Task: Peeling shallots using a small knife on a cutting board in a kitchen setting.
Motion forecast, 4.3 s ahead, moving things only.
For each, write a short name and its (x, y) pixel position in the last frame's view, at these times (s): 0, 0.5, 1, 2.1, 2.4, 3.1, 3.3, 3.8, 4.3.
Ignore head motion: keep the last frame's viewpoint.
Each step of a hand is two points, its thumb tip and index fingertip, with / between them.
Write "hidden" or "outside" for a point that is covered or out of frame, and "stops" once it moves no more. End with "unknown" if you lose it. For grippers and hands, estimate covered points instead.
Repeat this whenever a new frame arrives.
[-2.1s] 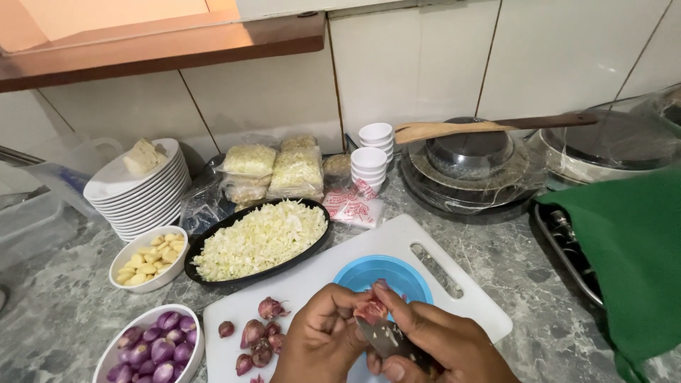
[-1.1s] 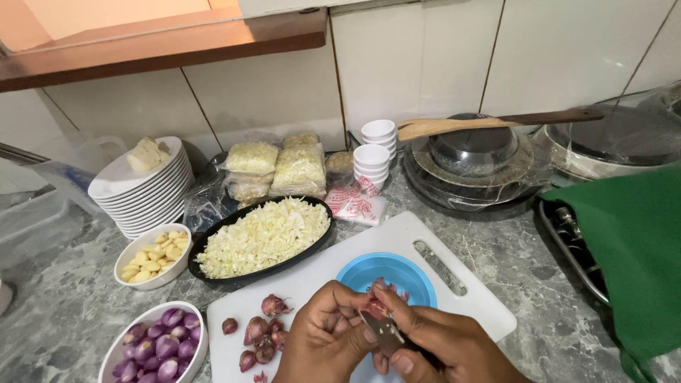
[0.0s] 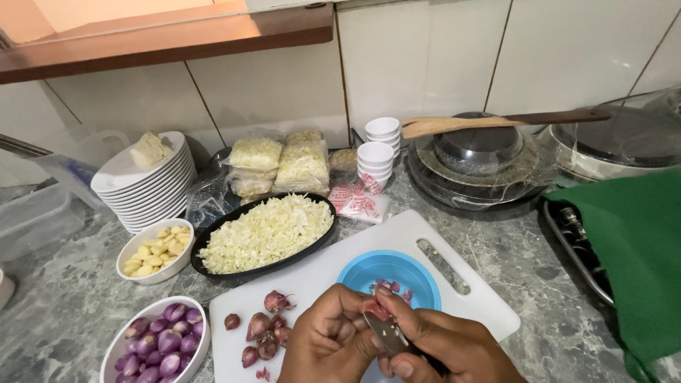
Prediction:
small dark-handled knife: (398, 342) (399, 331) (402, 338) (399, 342) (398, 341) (398, 336) (402, 317) (404, 297) (407, 292)
purple shallot: (376, 311) (377, 310) (377, 298) (368, 309) (369, 309) (375, 320) (383, 315) (374, 294) (367, 293)
left hand: (391, 331)/(380, 316) (388, 337)/(386, 323) (376, 310)/(388, 293) (381, 327)/(382, 320) (383, 329)/(381, 320) (391, 334)/(385, 324) (388, 332)/(391, 310) (372, 306)/(387, 276) (361, 294)/(376, 286)
right hand: (400, 352)/(384, 289) (403, 344)/(383, 296) (400, 350)/(382, 283) (398, 354)/(382, 292) (397, 359)/(382, 297) (406, 355)/(387, 303) (414, 334)/(387, 292) (416, 308)/(381, 288) (420, 298)/(391, 295)

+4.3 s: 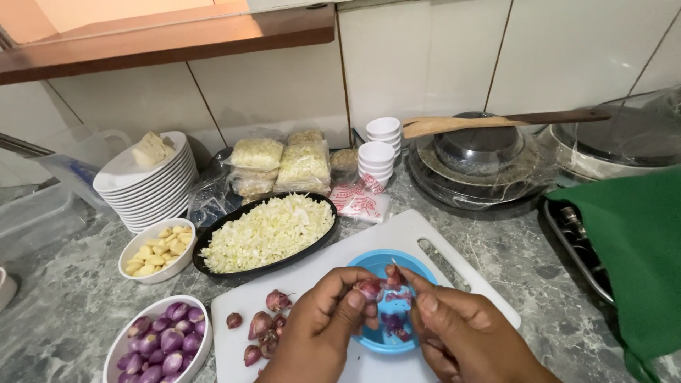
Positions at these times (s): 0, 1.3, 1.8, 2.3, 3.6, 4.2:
small dark-handled knife: (408, 289) (409, 297) (401, 327) (399, 308) (394, 336) (392, 335)
purple shallot: (368, 290) (363, 282) (367, 288) (371, 296) (367, 304) (362, 308)
left hand: (363, 291)/(377, 284) (364, 287)/(373, 268) (366, 295)/(365, 277) (370, 305)/(376, 277) (383, 322)/(369, 300) (389, 333)/(363, 302)
right hand: (421, 295)/(392, 293) (409, 309)/(405, 280) (400, 343)/(385, 270) (408, 323)/(383, 282) (402, 355)/(376, 290) (402, 353)/(379, 295)

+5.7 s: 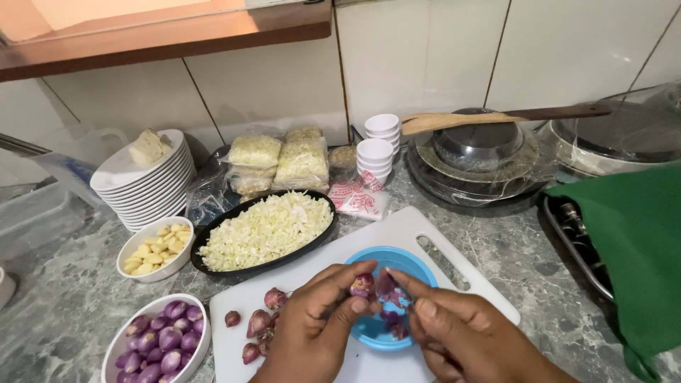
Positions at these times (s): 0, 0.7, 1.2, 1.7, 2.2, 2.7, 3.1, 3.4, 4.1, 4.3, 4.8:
small dark-handled knife: (402, 292) (400, 299) (396, 318) (390, 317) (410, 291) (403, 307) (400, 320) (392, 316) (400, 324) (397, 322) (402, 308)
purple shallot: (362, 285) (370, 289) (375, 292) (369, 294) (368, 284) (364, 283) (371, 290) (368, 295) (375, 295) stops
left hand: (368, 298)/(377, 264) (379, 305)/(369, 272) (378, 310)/(376, 282) (378, 308)/(377, 280) (366, 297)/(368, 266) (367, 298)/(366, 269) (376, 309)/(366, 280) (380, 313)/(370, 287) (381, 312)/(376, 283) (383, 313)/(381, 284) (379, 313)/(376, 280)
right hand: (419, 305)/(386, 276) (406, 310)/(389, 265) (401, 334)/(383, 282) (399, 334)/(378, 286) (419, 301)/(392, 264) (405, 326)/(393, 263) (401, 338)/(380, 286) (403, 334)/(381, 279) (402, 339)/(381, 279) (404, 338)/(382, 279) (410, 326)/(388, 275)

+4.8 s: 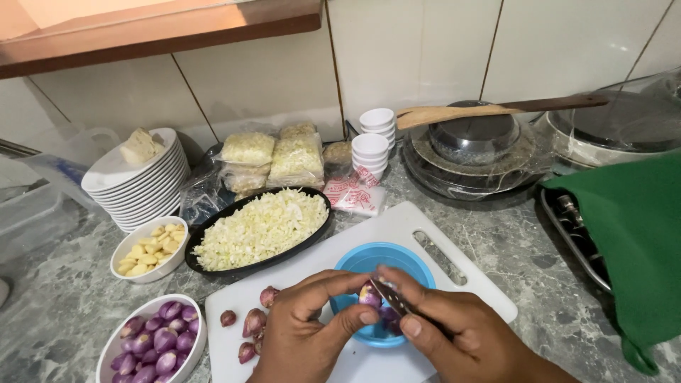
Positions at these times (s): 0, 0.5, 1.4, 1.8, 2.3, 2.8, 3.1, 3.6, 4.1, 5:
small dark-handled knife: (398, 304) (391, 316) (398, 292) (396, 324) (392, 325) (392, 308) (395, 300) (405, 285) (407, 285) (393, 310)
purple shallot: (369, 296) (367, 291) (364, 287) (365, 291) (367, 293) (369, 297) (370, 294) (368, 293) (365, 290) (361, 284)
left hand: (375, 310)/(372, 277) (372, 308)/(370, 277) (364, 304)/(363, 267) (367, 309)/(358, 272) (366, 309)/(365, 281) (365, 311)/(369, 281) (364, 306)/(372, 272) (360, 300)/(376, 270) (364, 301)/(373, 277) (355, 288)/(364, 265)
right hand: (406, 323)/(384, 271) (399, 332)/(376, 276) (413, 311)/(392, 262) (398, 341)/(377, 276) (399, 341)/(371, 280) (406, 328)/(380, 282) (411, 317)/(381, 278) (420, 304)/(392, 264) (422, 302)/(394, 264) (406, 329)/(388, 272)

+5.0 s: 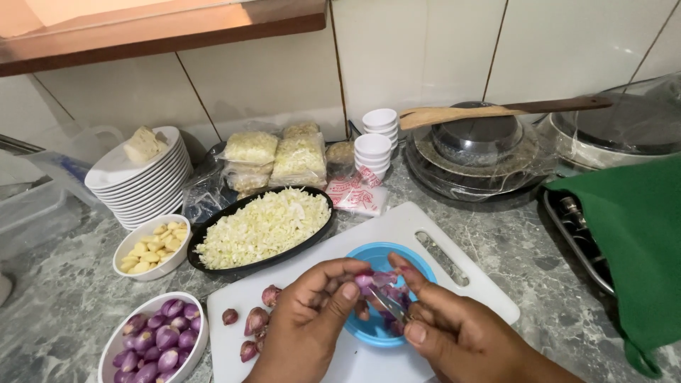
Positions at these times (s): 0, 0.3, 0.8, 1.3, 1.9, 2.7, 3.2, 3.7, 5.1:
small dark-handled knife: (396, 310) (398, 310) (396, 306) (410, 283) (409, 289) (397, 316) (402, 324) (398, 318) (401, 325)
purple shallot: (364, 284) (372, 291) (373, 294) (356, 273) (357, 270) (373, 291) stops
left hand: (358, 287)/(367, 264) (364, 296)/(374, 277) (375, 308)/(371, 284) (352, 285)/(358, 258) (356, 282)/(353, 255) (373, 307)/(372, 282) (368, 302)/(365, 279) (374, 308)/(371, 286) (367, 303)/(367, 283)
right hand: (408, 329)/(391, 272) (410, 335)/(385, 294) (411, 321)/(383, 294) (420, 297)/(396, 260) (412, 300)/(407, 280) (407, 335)/(384, 275) (408, 344)/(388, 276) (409, 338)/(385, 276) (407, 343)/(388, 270)

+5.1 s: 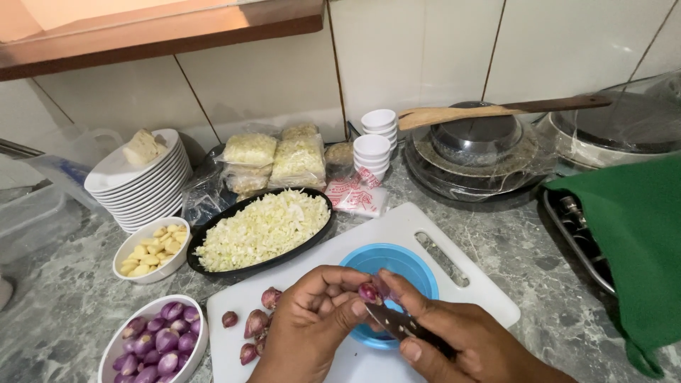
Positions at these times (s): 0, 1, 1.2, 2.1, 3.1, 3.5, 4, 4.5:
small dark-handled knife: (401, 326) (405, 297) (405, 309) (407, 306) (403, 311) (402, 311) (393, 316) (397, 305)
left hand: (367, 304)/(367, 284) (366, 303)/(371, 276) (364, 302)/(368, 273) (352, 292)/(357, 270) (348, 289)/(365, 266) (356, 293)/(369, 269) (362, 299)/(376, 275) (366, 301)/(380, 274)
right hand: (407, 344)/(387, 271) (418, 318)/(395, 267) (412, 329)/(394, 271) (411, 326)/(397, 267) (406, 332)/(389, 272) (405, 332)/(388, 274) (404, 337)/(381, 285) (409, 326)/(385, 272)

